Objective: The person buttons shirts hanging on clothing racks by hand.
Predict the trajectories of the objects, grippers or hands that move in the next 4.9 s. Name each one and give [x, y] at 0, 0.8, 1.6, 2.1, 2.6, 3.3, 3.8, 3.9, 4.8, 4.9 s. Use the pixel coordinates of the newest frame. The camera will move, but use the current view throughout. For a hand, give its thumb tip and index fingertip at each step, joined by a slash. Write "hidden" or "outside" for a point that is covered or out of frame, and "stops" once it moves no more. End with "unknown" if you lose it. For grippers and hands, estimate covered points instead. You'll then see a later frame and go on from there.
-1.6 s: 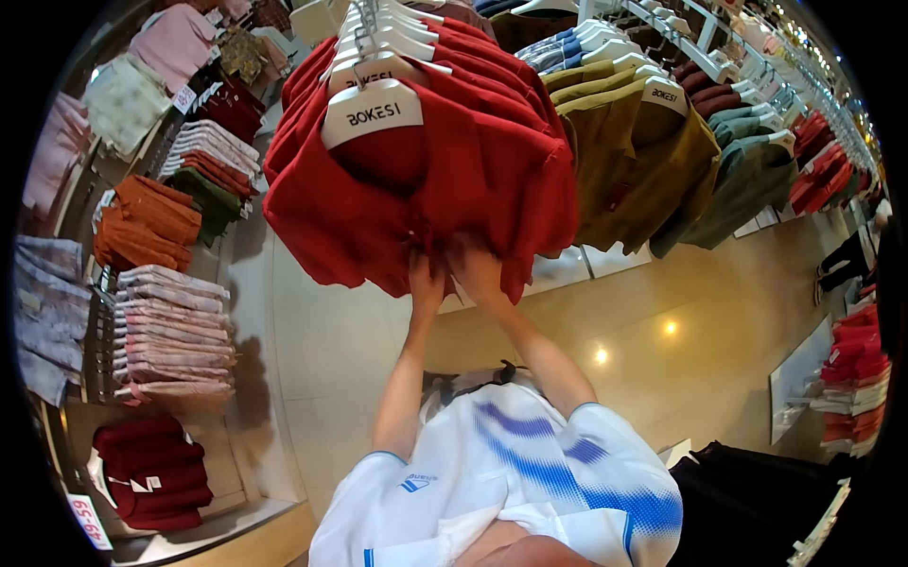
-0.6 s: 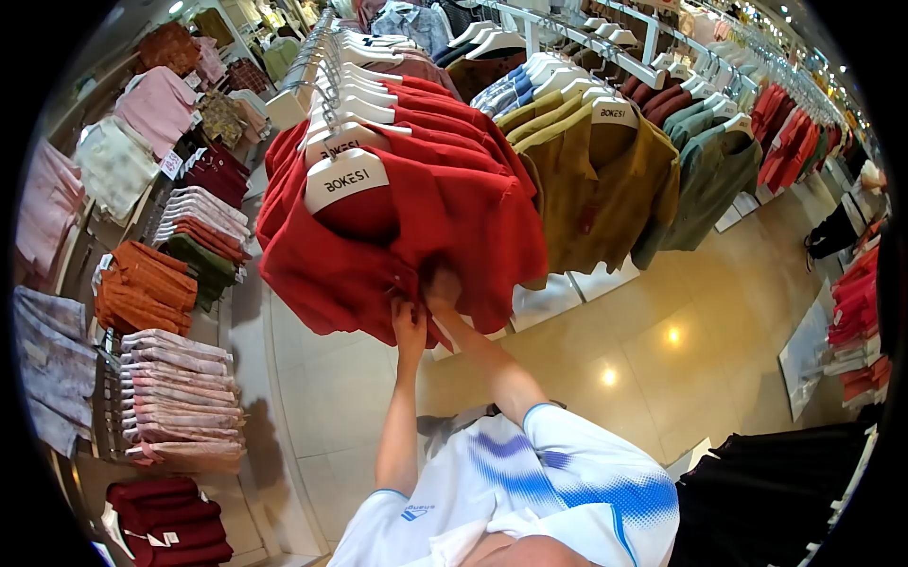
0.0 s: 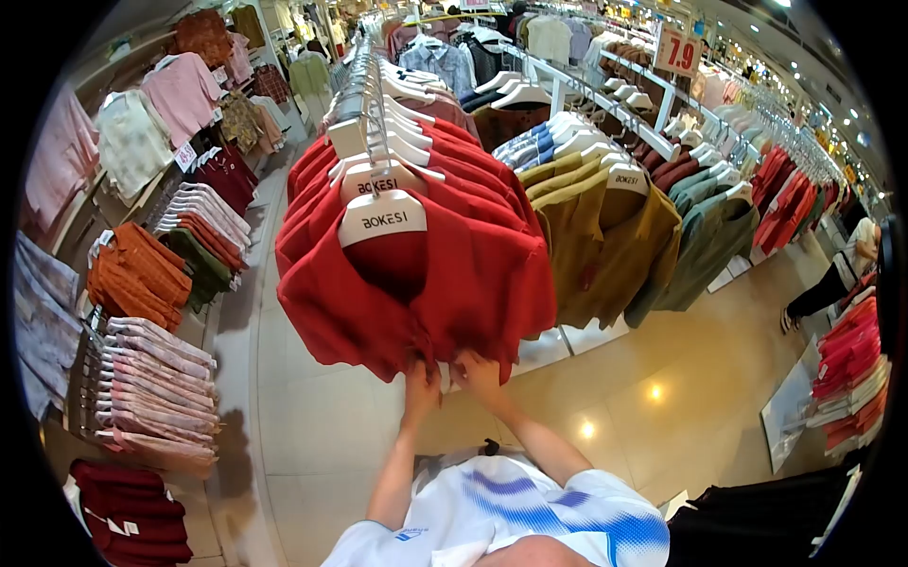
left hand: [437, 367]/[431, 367] [448, 381]/[441, 380] [448, 388]/[445, 382] [437, 399]/[438, 384] [431, 402]/[429, 395] [415, 387]/[412, 381] [420, 382]/[417, 377] [419, 384]/[417, 377] [427, 376]/[421, 367] [427, 377]/[423, 371]
right hand: [453, 365]/[460, 362] [457, 384]/[455, 376] [459, 390]/[455, 383] [451, 394]/[428, 386] [438, 403]/[422, 378] [427, 391]/[430, 377] [432, 390]/[435, 376] [432, 390]/[434, 376] [432, 377]/[437, 370] [432, 379]/[435, 371]

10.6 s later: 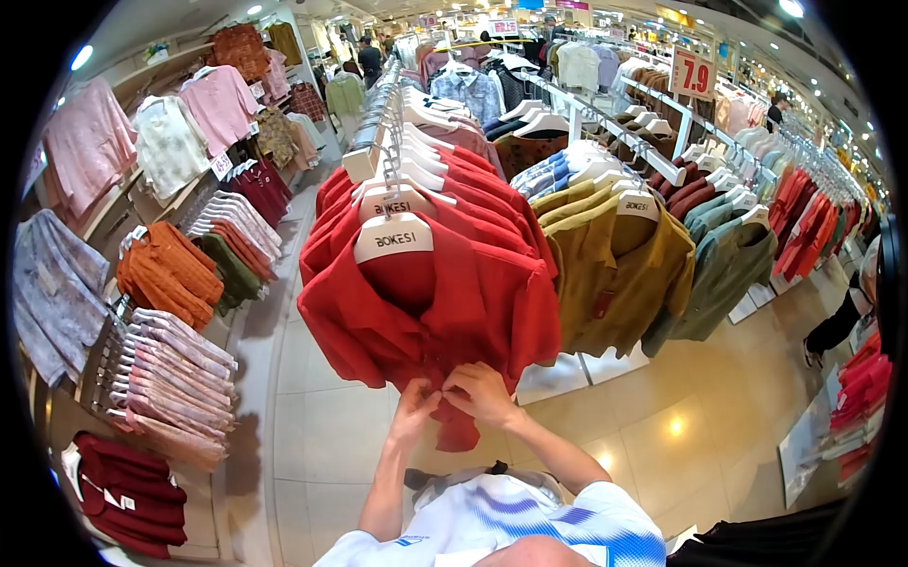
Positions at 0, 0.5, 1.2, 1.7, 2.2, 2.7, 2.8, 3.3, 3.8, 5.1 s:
red collared button-up shirt: [426, 323] [423, 324] [407, 320] [399, 329] [414, 323] [423, 326] [425, 328] [421, 321] [425, 323] [432, 326]
left hand: [439, 394]/[434, 383] [440, 397]/[440, 385] [406, 383]/[404, 381] [403, 389]/[394, 380] [414, 394]/[411, 387] [424, 393]/[421, 381] [434, 392]/[430, 378] [424, 389]/[434, 385] [419, 390]/[415, 387] [425, 391]/[426, 389]
right hand: [450, 395]/[452, 389] [451, 395]/[425, 380] [416, 383]/[417, 377] [408, 385]/[406, 379] [411, 356]/[407, 348] [427, 363]/[419, 356] [421, 368]/[414, 361] [430, 395]/[426, 379] [442, 383]/[444, 377] [430, 391]/[431, 386]

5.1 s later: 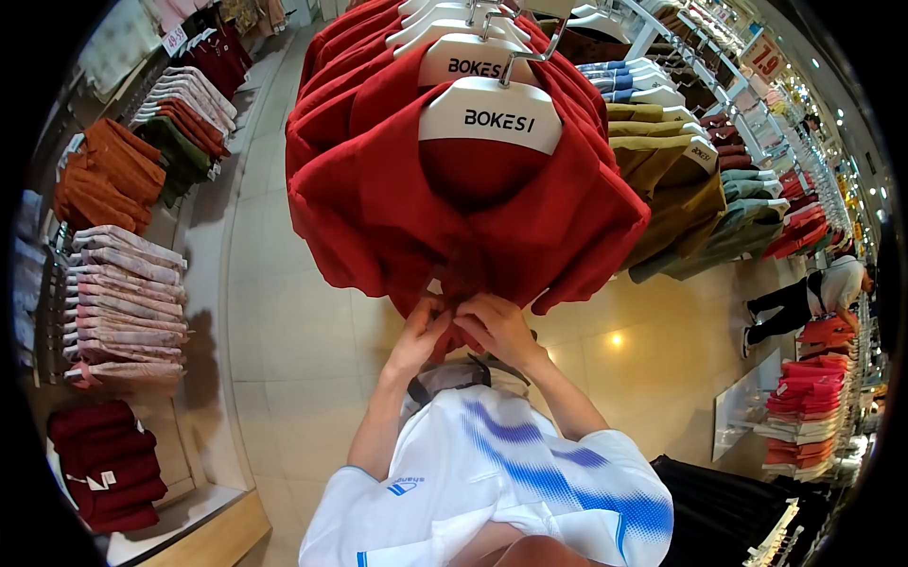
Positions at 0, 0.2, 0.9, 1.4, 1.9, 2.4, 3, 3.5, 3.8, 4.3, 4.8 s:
right hand: [463, 318]/[466, 313] [461, 315]/[464, 308] [461, 312]/[462, 306] [458, 306]/[454, 290] [466, 305]/[465, 295] [459, 303]/[459, 294] [454, 313]/[455, 300] stops

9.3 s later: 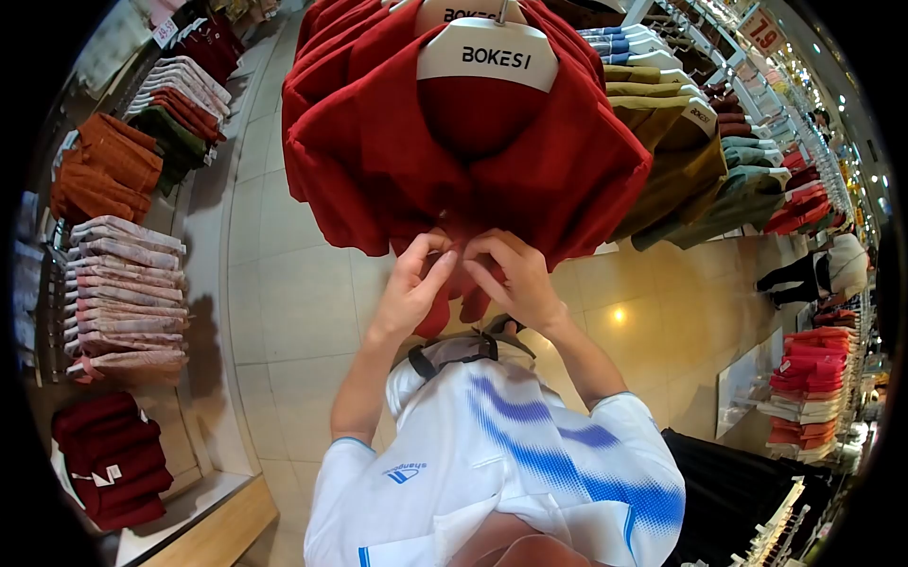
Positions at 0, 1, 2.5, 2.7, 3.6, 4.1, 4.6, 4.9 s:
left hand: [454, 255]/[454, 251] [467, 278]/[465, 262] [460, 269]/[460, 258] [458, 272]/[458, 263] [446, 263]/[447, 258] [447, 258]/[444, 256] [441, 243]/[445, 235] [453, 258]/[448, 241]
right hand: [469, 262]/[475, 253] [480, 270]/[487, 257] [472, 263]/[471, 252] [471, 272]/[467, 256] [467, 265]/[470, 259] [469, 254]/[469, 246] [466, 241]/[467, 230] [481, 230]/[485, 216]

